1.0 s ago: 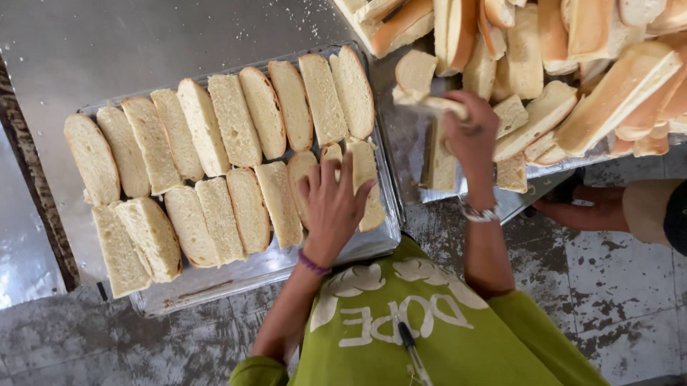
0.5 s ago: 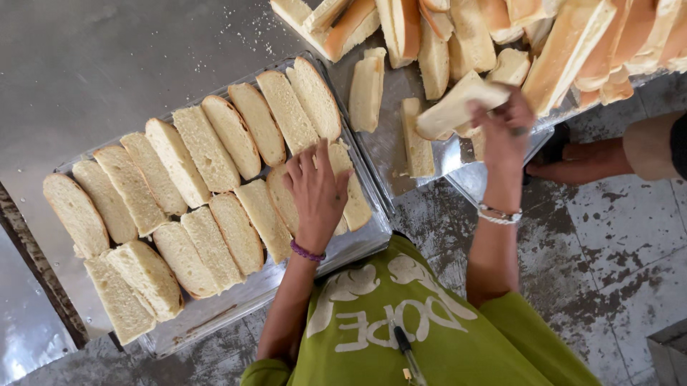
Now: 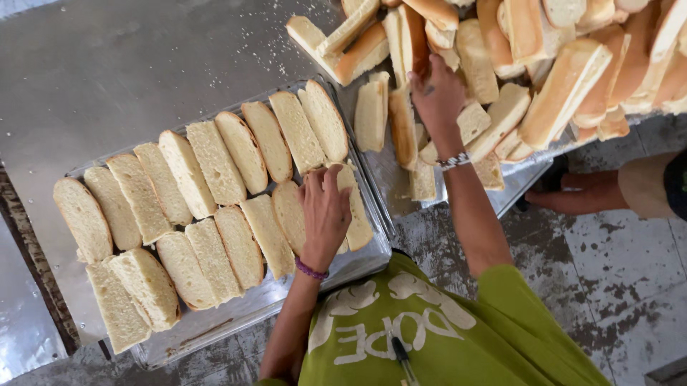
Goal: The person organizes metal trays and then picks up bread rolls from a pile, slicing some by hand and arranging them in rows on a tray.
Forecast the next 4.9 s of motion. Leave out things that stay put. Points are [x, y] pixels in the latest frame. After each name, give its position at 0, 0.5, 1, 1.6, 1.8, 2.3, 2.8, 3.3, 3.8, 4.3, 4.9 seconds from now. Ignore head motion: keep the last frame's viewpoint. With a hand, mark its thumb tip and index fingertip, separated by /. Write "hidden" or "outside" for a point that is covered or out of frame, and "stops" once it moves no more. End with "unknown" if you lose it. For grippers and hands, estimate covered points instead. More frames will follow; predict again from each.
long rough-cut bread slice: [355, 211] [355, 211] [342, 213] [351, 243] [362, 239] [325, 251] [172, 380] [191, 372] stops
wide rectangular bread slice: hidden [429, 94] [408, 181] [369, 204] stops
narrow bread slice: hidden hidden hidden hidden hidden hidden hidden hidden hidden [355, 214] [289, 300]
rounded bread slice: [371, 113] [371, 113] [371, 113] [371, 113] [371, 113] [371, 113] [371, 113] [371, 113] [406, 137] [331, 246] [204, 339]
left hand: [348, 189]/[339, 165] [354, 194]/[329, 169] [335, 199]/[303, 180] [336, 224]/[343, 213] [346, 217]/[359, 203] [304, 239]/[305, 222] [185, 367]/[153, 380] [185, 358]/[131, 373] [377, 246]/[362, 228] [319, 257]/[314, 252] [179, 365]/[183, 347]
right hand: [411, 77]/[431, 58] [445, 125]/[439, 107] [414, 214]/[426, 176] [377, 199]/[384, 171] [358, 128]/[359, 105] [364, 221]/[346, 181] [223, 352]/[217, 344] [367, 225]/[367, 218] [408, 158]/[418, 136] [390, 230]/[379, 212] [304, 305]/[318, 280]

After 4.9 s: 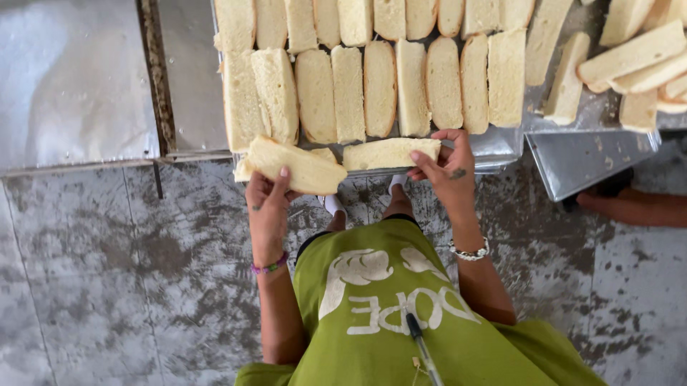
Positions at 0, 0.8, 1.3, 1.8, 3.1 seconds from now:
metal baking tray: [370, 59] [370, 59] [370, 59] [384, 79] [29, 245]
long rough-cut bread slice: [245, 170] [245, 170] [245, 170] [262, 156] outside
wide rectangular bread slice: [507, 78] [507, 78] [507, 78] [521, 97] [135, 136]
narrow bread slice: [391, 153] [384, 158] [374, 157] [388, 164] [127, 291]
rounded bread slice: [295, 166] [476, 161] [461, 153] [483, 167] [174, 212]
left hand: [280, 170]/[282, 160] [376, 185]/[380, 168] [283, 149]/[283, 140] [235, 143]/[240, 135] outside
right hand: [416, 153]/[432, 137] [498, 159]/[512, 150] [507, 145]/[524, 137] [544, 152]/[536, 148] [196, 132]/[205, 144]

